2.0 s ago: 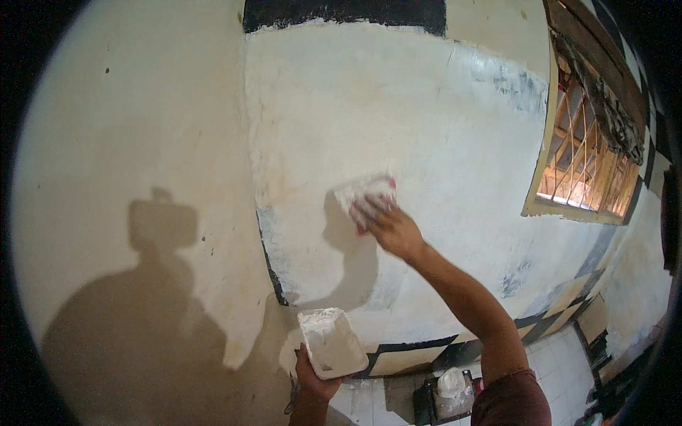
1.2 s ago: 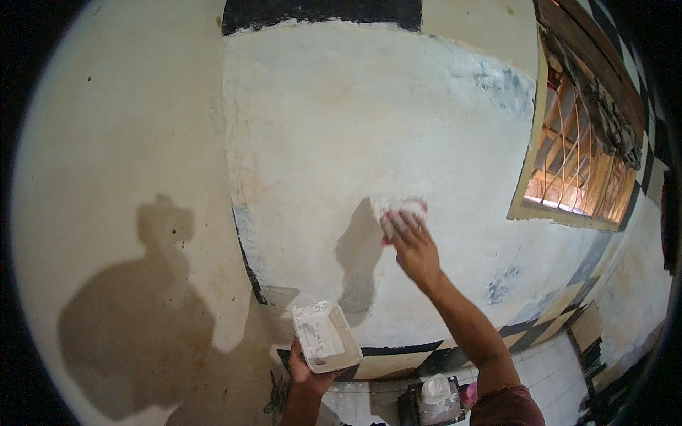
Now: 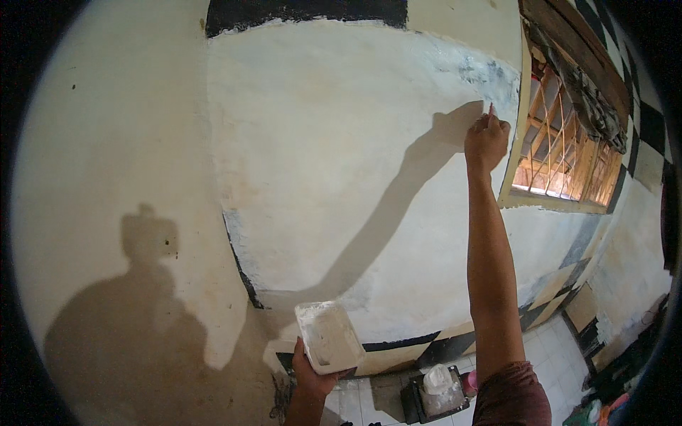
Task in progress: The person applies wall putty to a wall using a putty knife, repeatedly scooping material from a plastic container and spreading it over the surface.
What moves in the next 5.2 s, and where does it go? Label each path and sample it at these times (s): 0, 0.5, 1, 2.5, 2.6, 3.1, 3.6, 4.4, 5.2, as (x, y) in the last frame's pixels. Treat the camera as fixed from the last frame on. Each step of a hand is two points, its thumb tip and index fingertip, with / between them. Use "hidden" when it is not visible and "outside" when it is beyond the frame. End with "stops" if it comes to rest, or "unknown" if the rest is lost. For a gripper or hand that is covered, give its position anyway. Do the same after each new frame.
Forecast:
red putty knife: (489, 111) (288, 103) (360, 212) (425, 305) (422, 305) (406, 318) (396, 317) (397, 308) (400, 302)
plastic putty container: (329, 337) (316, 341) (328, 336) (388, 326) (390, 324) (382, 319) (380, 312) (384, 324) (379, 324)
left hand: (299, 337)/(327, 326) (285, 343)/(313, 330) (298, 336)/(324, 322) (362, 327)/(381, 314) (363, 325)/(382, 313) (356, 315)/(376, 304) (355, 306)/(375, 298) (358, 312)/(379, 307) (351, 316)/(374, 310)
right hand: (482, 114)/(484, 109) (298, 124)/(293, 117) (380, 230)/(366, 215) (446, 301)/(438, 301) (440, 297)/(432, 298) (417, 301)/(411, 309) (410, 303)/(402, 309) (409, 291)/(401, 297) (416, 294)/(407, 301)

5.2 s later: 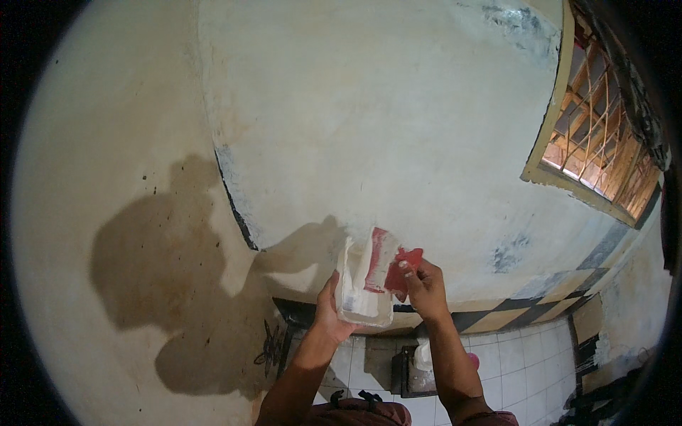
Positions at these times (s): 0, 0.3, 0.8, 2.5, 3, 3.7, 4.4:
red putty knife: (389, 264) (393, 258) (406, 246) (305, 208) (232, 61) (246, 41) (237, 22)
plastic putty container: (363, 284) (365, 280) (375, 274) (271, 266) (253, 281) (245, 270) (256, 272)
left hand: (333, 270)/(362, 268) (335, 268)/(363, 268) (344, 263)/(372, 262) (239, 261)/(272, 254) (218, 276)/(251, 266) (212, 267)/(245, 252) (222, 271)/(252, 259)
right hand: (407, 259)/(398, 265) (406, 260)/(397, 266) (422, 250)/(415, 255) (318, 222)/(318, 219) (255, 84)/(241, 71) (261, 63)/(244, 61) (248, 39)/(234, 34)

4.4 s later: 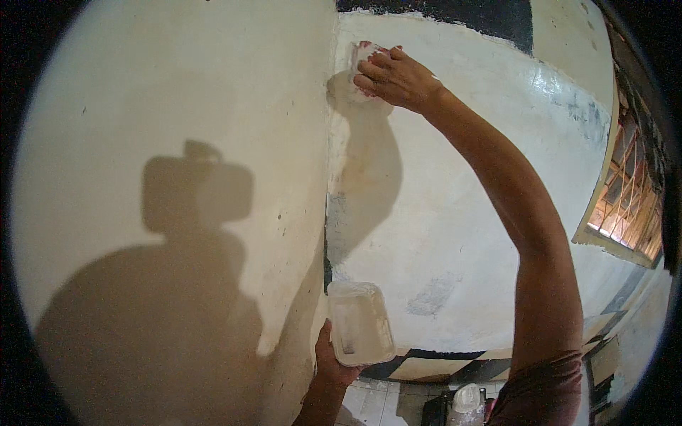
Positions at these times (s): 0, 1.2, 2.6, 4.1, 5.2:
red putty knife: (369, 66) (374, 77) (363, 128) (405, 66) (354, 237)
plastic putty container: (360, 323) (355, 338) (355, 331) (354, 329) (355, 339)
left hand: (325, 321)/(353, 309) (322, 334)/(347, 326) (323, 330)/(350, 319) (320, 324)/(345, 313) (320, 335)/(348, 327)
right hand: (377, 88)/(365, 78) (355, 107)/(356, 90) (382, 156)/(369, 147) (413, 82)/(401, 76) (354, 259)/(350, 245)

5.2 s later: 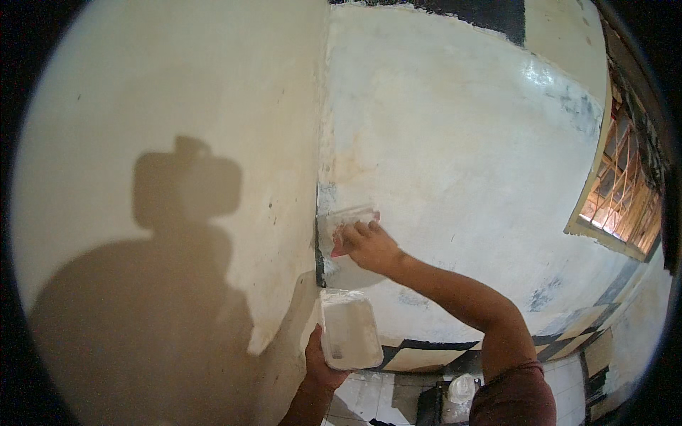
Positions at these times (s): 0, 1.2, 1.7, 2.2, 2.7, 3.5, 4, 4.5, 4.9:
red putty knife: (350, 227) (383, 137) (391, 77) (368, 190) (448, 236) (421, 335) (418, 335) (410, 337) (409, 332)
plastic putty container: (351, 329) (337, 331) (346, 329) (348, 334) (359, 332) (398, 330) (398, 332) (401, 333) (401, 339)
left hand: (316, 325)/(344, 317) (305, 331)/(330, 318) (314, 335)/(339, 313) (314, 331)/(345, 321) (326, 327)/(353, 315) (372, 321)/(402, 316) (372, 322)/(397, 317) (376, 321)/(397, 317) (378, 325)/(398, 323)
right hand: (349, 249)/(345, 235) (387, 158)/(377, 143) (418, 83)/(393, 63) (351, 204)/(355, 186) (449, 261)/(452, 249) (435, 328)/(429, 332) (429, 330)/(423, 334) (420, 333)/(414, 336) (418, 327)/(410, 328)

